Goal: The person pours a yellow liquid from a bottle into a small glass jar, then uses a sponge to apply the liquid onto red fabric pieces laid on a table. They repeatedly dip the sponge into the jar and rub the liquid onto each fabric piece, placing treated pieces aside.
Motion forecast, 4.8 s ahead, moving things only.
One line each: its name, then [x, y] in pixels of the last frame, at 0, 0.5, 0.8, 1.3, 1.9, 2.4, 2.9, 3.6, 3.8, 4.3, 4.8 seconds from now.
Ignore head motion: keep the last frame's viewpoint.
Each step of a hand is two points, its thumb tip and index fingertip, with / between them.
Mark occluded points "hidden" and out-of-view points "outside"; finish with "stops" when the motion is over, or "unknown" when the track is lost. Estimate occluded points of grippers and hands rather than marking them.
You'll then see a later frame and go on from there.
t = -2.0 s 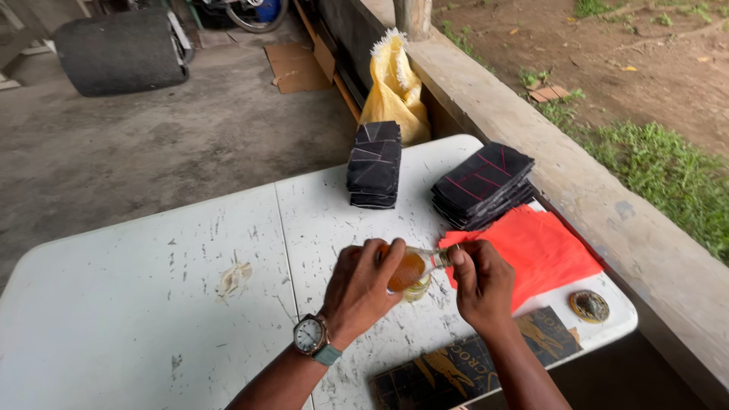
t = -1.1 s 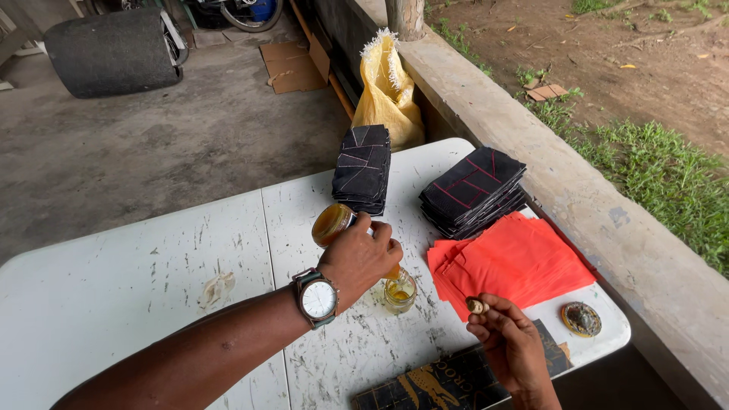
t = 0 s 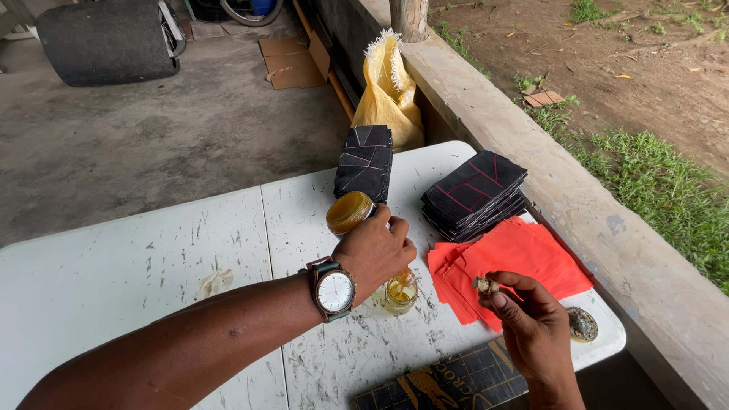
glass bottle of yellow liquid: [367, 232] [366, 231] [366, 232] [359, 227] [356, 236] [358, 227] [355, 223] [355, 221] [356, 220] stops
small cork stopper: [485, 285] [477, 282] [476, 287] [465, 272] [464, 274] [459, 271] stops
left hand: [376, 267]/[404, 240] [390, 250]/[399, 237] [390, 252]/[399, 238] [377, 243]/[395, 225] [374, 248]/[386, 234] [372, 246]/[396, 227] [370, 247]/[396, 227] [367, 246]/[396, 226] [371, 245]/[398, 225] [375, 245]/[403, 223] [379, 248]/[401, 227]
right hand: [500, 297]/[497, 277] [495, 296]/[494, 279] [493, 301]/[495, 284] [478, 289]/[479, 270] [477, 287]/[477, 272] [472, 288]/[474, 269] [468, 291]/[472, 272] stops

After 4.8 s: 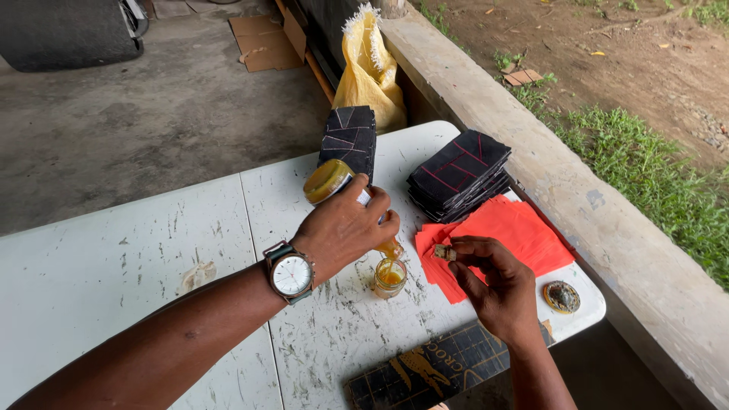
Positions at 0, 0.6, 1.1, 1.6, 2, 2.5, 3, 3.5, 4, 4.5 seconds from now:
small cork stopper: [444, 252] [446, 256] [448, 264] [461, 273] [456, 261] [447, 250] [439, 247] stops
left hand: [368, 232]/[389, 211] [365, 236]/[390, 212] [371, 223]/[391, 205] [357, 223]/[389, 199] [361, 221]/[390, 198] [356, 225]/[388, 202] [349, 223]/[385, 201] [353, 227]/[384, 204] [359, 233]/[388, 212] [362, 234]/[389, 211]
right hand: [454, 269]/[455, 251] [457, 273]/[460, 256] [458, 278]/[460, 261] [470, 284]/[471, 269] [462, 275]/[467, 260] [453, 266]/[459, 246] [447, 263]/[448, 243] stops

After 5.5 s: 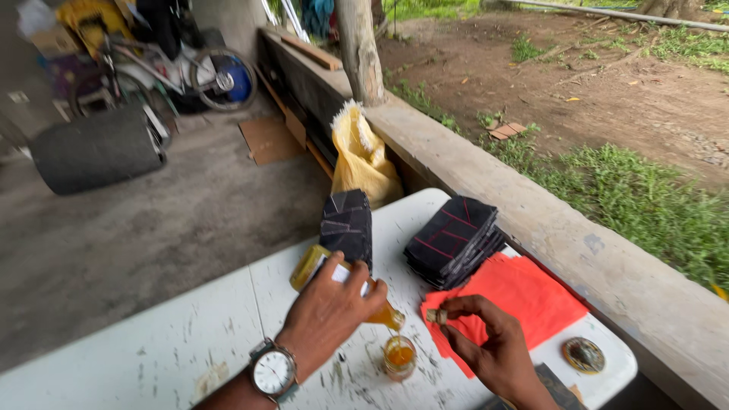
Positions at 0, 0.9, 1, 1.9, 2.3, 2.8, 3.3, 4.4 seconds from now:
glass bottle of yellow liquid: [342, 284] [335, 278] [335, 279] [336, 279] [338, 278] [346, 273] [347, 265] [341, 258]
left hand: [358, 310]/[380, 282] [354, 300]/[373, 276] [354, 299]/[373, 276] [352, 306]/[375, 280] [360, 303]/[376, 282] [361, 305]/[383, 283] [367, 296]/[385, 275] [360, 290]/[377, 269]

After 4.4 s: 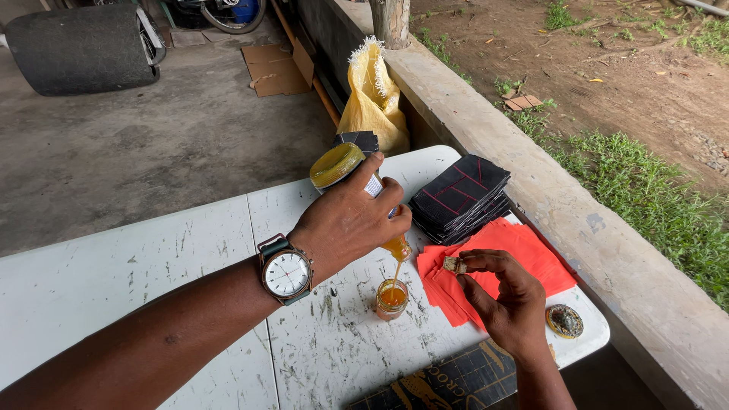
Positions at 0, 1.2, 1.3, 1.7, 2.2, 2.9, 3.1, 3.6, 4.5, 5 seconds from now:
glass bottle of yellow liquid: [359, 191] [342, 237] [345, 236] [349, 232] [350, 220] [371, 232] [380, 222] [376, 217] [384, 224] [384, 224]
small cork stopper: [453, 264] [412, 248] [413, 248] [415, 242] [413, 230] [425, 234] [398, 197] [374, 193] [383, 194] [383, 194]
left hand: [374, 227]/[395, 208] [336, 253]/[362, 215] [345, 259]/[364, 216] [346, 260]/[370, 213] [344, 246]/[365, 198] [368, 264]/[376, 211] [395, 251]/[379, 201] [398, 240]/[369, 204] [393, 312]/[376, 282] [466, 325]/[461, 315]
right hand: [461, 282]/[466, 264] [416, 264]/[415, 249] [416, 265]/[414, 248] [412, 255]/[415, 241] [476, 245]/[488, 217] [500, 272]/[513, 250] [486, 295]/[492, 272] [480, 303]/[488, 286] [495, 308]/[500, 299] [505, 310]/[509, 299]

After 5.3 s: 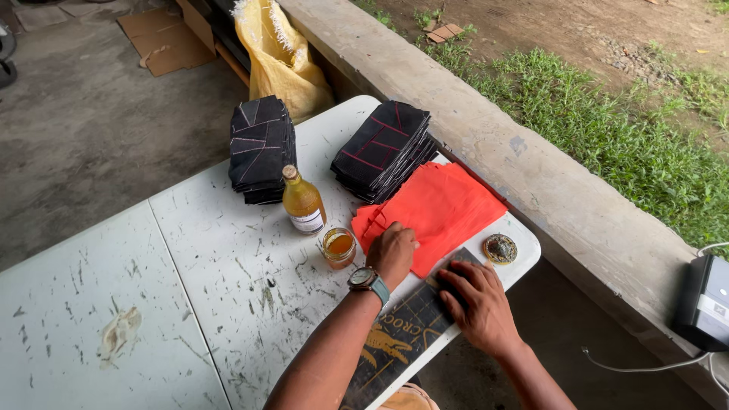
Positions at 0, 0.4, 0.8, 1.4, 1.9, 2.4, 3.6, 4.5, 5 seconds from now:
red fabric piece: [441, 213] [439, 209] [437, 218] [436, 209] [415, 188] [392, 219] [395, 328] [365, 327] [362, 338]
left hand: [417, 242]/[410, 244] [416, 243]/[407, 249] [416, 252]/[410, 256] [428, 229]/[411, 201] [420, 240]/[403, 208] [439, 263]/[384, 186] [387, 333]/[390, 302] [396, 341]/[395, 313] [394, 340]/[393, 309]
right hand: [442, 296]/[443, 273] [443, 280]/[445, 266] [443, 222]/[470, 216] [461, 198]/[471, 185] [470, 166]/[467, 156] [474, 201]/[476, 192] [434, 276]/[445, 244] [356, 271]/[333, 256] [383, 276]/[353, 255]

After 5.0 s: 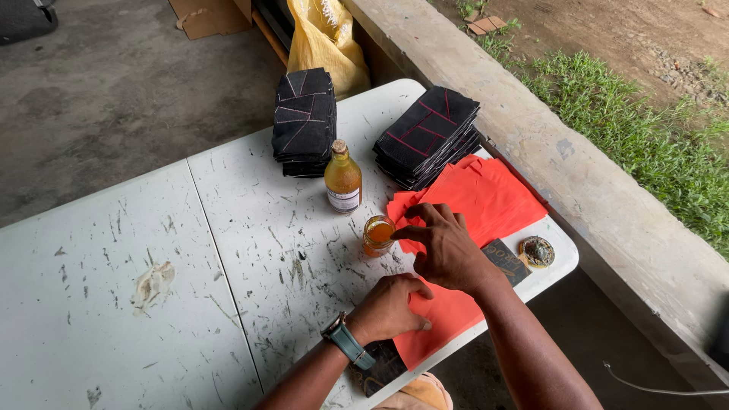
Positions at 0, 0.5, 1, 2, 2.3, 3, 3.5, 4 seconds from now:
red fabric piece: [441, 313] [444, 302] [424, 308] stops
left hand: [426, 326]/[426, 296] [415, 325]/[416, 284] [430, 331]/[448, 290] [413, 336]/[467, 289] [396, 339]/[471, 289] [394, 339]/[469, 289] [397, 343]/[468, 288] [397, 347]/[470, 286]
right hand: [424, 261]/[396, 237] [510, 271]/[493, 224] [533, 361]/[514, 298] [502, 377]/[473, 309] [476, 402]/[453, 329] [468, 393]/[448, 331] [508, 333]/[496, 288] [491, 361]/[482, 312]

